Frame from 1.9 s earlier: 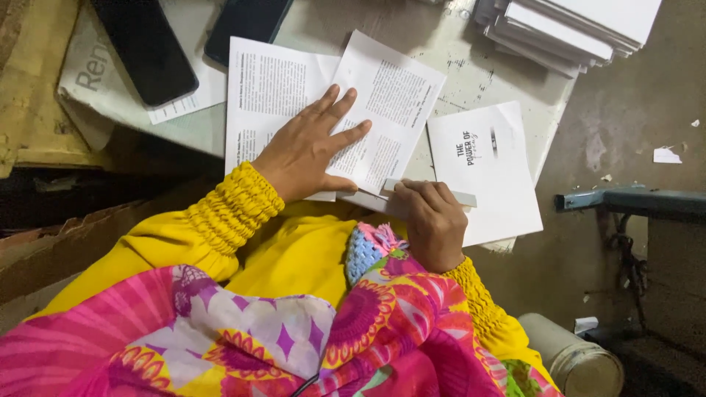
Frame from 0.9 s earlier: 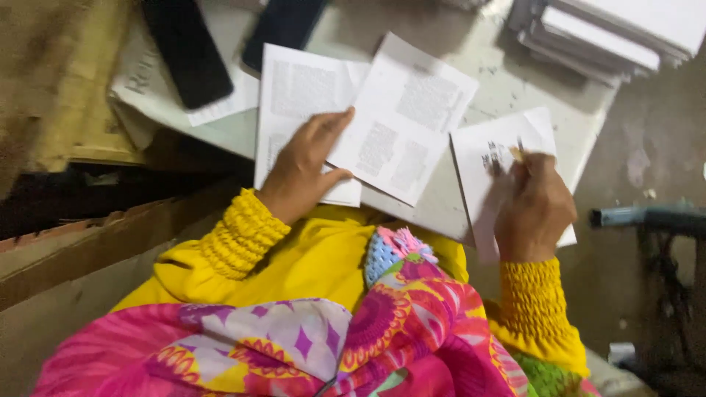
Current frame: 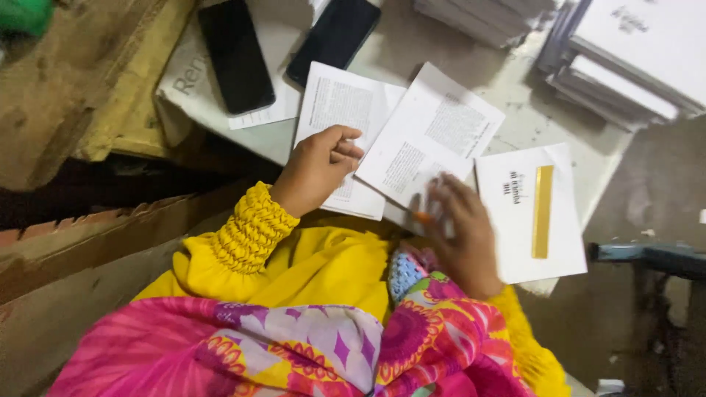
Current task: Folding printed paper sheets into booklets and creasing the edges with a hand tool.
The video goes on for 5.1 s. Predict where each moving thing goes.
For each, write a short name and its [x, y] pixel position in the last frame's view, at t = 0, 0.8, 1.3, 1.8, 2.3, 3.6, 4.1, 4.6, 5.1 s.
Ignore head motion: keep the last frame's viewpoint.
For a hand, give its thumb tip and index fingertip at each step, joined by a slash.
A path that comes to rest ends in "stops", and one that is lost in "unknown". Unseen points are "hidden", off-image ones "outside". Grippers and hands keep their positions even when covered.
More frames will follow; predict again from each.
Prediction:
folded text sheet with umbrella picture: [430, 138] [431, 136] [436, 146] [442, 142] [446, 176] [427, 198] [435, 192] [434, 174] [440, 178]
left hand: [351, 165]/[361, 136] [360, 169]/[364, 147] [408, 205]/[419, 179] [383, 144]/[384, 109] [405, 144]/[413, 107] [401, 147]/[400, 131] [423, 150]/[421, 138] [407, 134]/[400, 127] [390, 131]/[386, 118]
right hand: [420, 214]/[431, 190] [400, 204]/[409, 189] [469, 210]/[486, 186] [452, 204]/[469, 185] [465, 229]/[478, 212] [483, 238]/[491, 226] [520, 240]/[513, 230] [579, 253]/[520, 221] [489, 239]/[493, 221]

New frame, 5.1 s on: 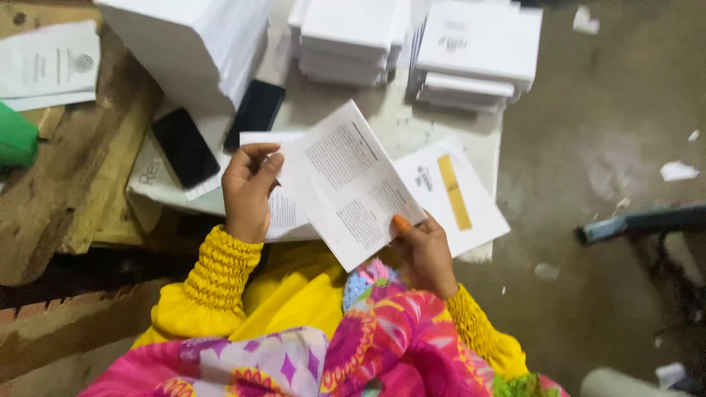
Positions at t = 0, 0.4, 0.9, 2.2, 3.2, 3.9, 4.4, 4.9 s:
folded text sheet with umbrella picture: [351, 185] [395, 164] [288, 143] [274, 187] stops
"The Power of" title booklet: [450, 201] [450, 201] [450, 201] [450, 201] [429, 187] [440, 190] [445, 193] [405, 168]
flat gold creasing tool: [455, 192] [455, 192] [455, 192] [447, 185] [473, 220] [483, 213] [520, 214] hidden
left hand: [279, 154]/[275, 148] [166, 238]/[199, 186] [203, 211]/[203, 194] [376, 224]/[380, 201] [403, 210]/[403, 186] [414, 240]/[416, 211] [402, 218]/[403, 212] [345, 195]/[305, 148]
right hand: [393, 215]/[396, 202] [426, 202]/[434, 181] [267, 182]/[252, 175] [447, 205]/[462, 188] [454, 233]/[466, 227] [457, 225]/[473, 218] [505, 222]/[506, 217] [401, 227]/[384, 205]

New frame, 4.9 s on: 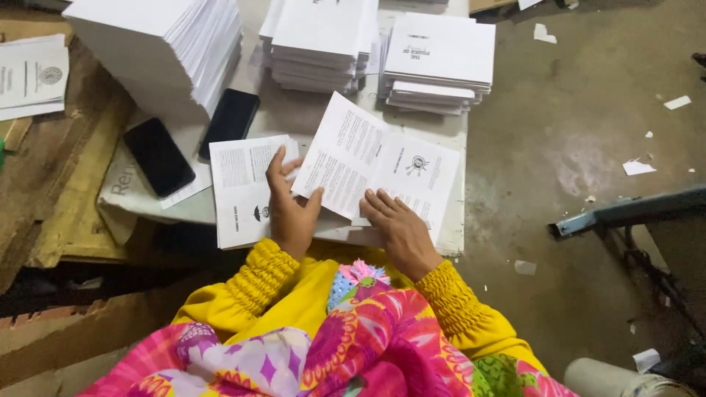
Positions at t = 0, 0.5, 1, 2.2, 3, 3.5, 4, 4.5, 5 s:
"The Power of" title booklet: [377, 165] [374, 165] [368, 161] [380, 168] [413, 175] stops
flat gold creasing tool: hidden hidden hidden [447, 194] [448, 172] [438, 158] [430, 162] stops
left hand: [320, 192]/[280, 147] [310, 196]/[314, 176] [307, 194]/[309, 174] [355, 203]/[322, 164] [376, 208]/[403, 178] [386, 227]/[403, 205] [385, 212]/[396, 189] [381, 214]/[394, 189] [375, 214]/[392, 188]
right hand: [376, 221]/[359, 200] [383, 175]/[370, 160] [373, 181]/[362, 166] [416, 210]/[415, 199] [469, 169]/[427, 181] [423, 190]/[438, 177] [426, 187]/[439, 183] [433, 190]/[444, 186] [424, 185]/[434, 180]

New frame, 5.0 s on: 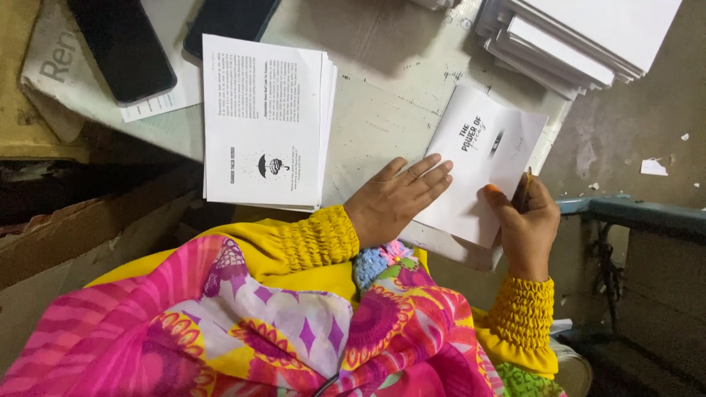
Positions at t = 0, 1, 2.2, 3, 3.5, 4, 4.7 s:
flat gold creasing tool: [527, 187] [510, 207] [505, 203] [504, 203] [508, 205] [517, 211] [483, 212]
left hand: [414, 205]/[450, 183] [441, 220]/[454, 178] [438, 218]/[455, 175] [423, 203]/[438, 176] [425, 199]/[453, 173] [449, 219]/[458, 171] [445, 228]/[451, 174]
right hand: [488, 187]/[502, 184] [458, 217]/[511, 169] [465, 214]/[503, 211] [450, 214]/[487, 203] [463, 216]/[505, 213] [474, 232]/[515, 187] [478, 210]/[477, 186]

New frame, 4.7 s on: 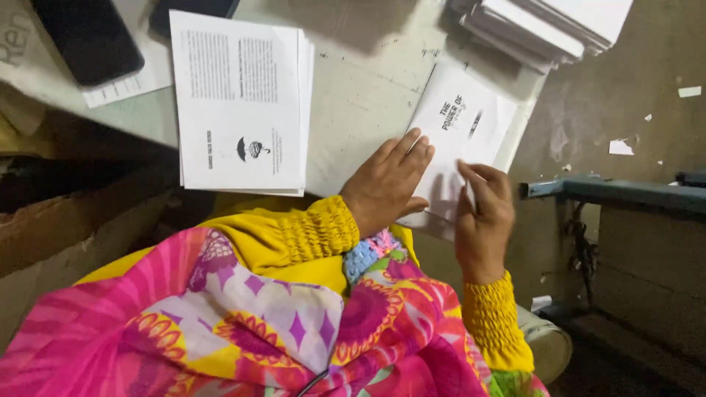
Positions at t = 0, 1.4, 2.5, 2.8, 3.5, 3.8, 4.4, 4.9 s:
"The Power of" title booklet: [458, 138] [462, 133] [451, 146] [449, 148] [443, 142] stops
flat gold creasing tool: [466, 187] [423, 120] [389, 226] [379, 244] [439, 179] [430, 184] [433, 186] [425, 186]
left hand: [429, 206]/[433, 152] [408, 197]/[402, 176] [409, 146]/[426, 108] [399, 180]/[430, 101] [390, 190]/[430, 107] [393, 194]/[433, 109] [405, 191]/[438, 110] [402, 196]/[440, 106]
right hand: [461, 185]/[459, 161] [411, 123]/[416, 87] [386, 212]/[371, 203] [351, 242]/[364, 209] [444, 193]/[448, 170] [435, 188]/[438, 168] [438, 192]/[441, 173] [432, 195]/[435, 172]

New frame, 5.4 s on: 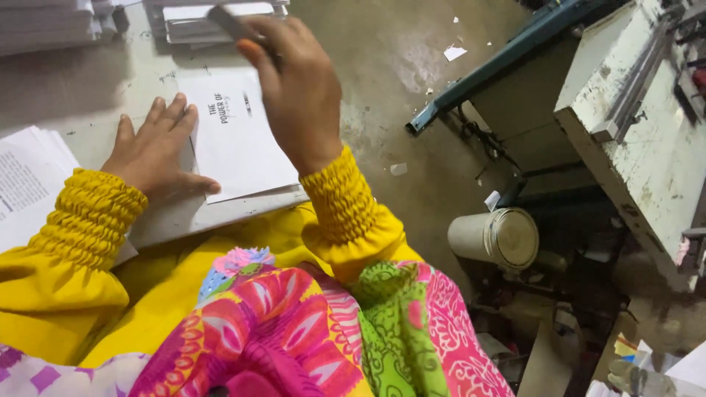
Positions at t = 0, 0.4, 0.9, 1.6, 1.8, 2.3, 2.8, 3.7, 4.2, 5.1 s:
"The Power of" title booklet: [237, 135] [237, 135] [237, 135] [237, 135] [237, 135] [237, 135] [237, 135] [237, 135] [237, 135] [248, 124]
flat gold creasing tool: [243, 33] [249, 155] [222, 145] [186, 80] [182, 59] [350, 55] [296, 78] [211, 114] [214, 189] [279, 59]
left hand: [217, 191]/[193, 106] [223, 191]/[196, 106] [223, 186]/[199, 155] [230, 198]/[222, 183] [226, 197]/[218, 183] [136, 177]/[137, 148] outside [173, 100]/[194, 101] [215, 136]/[183, 106] [249, 122]/[240, 79]
right hand: [246, 42]/[245, 24] [251, 161]/[253, 152] [220, 154]/[224, 145] [187, 86]/[194, 79] [185, 69]/[194, 64] [349, 78]/[359, 69] [547, 234]/[544, 249] [208, 113]/[192, 110] [189, 208]/[187, 198] [265, 89]/[263, 97]

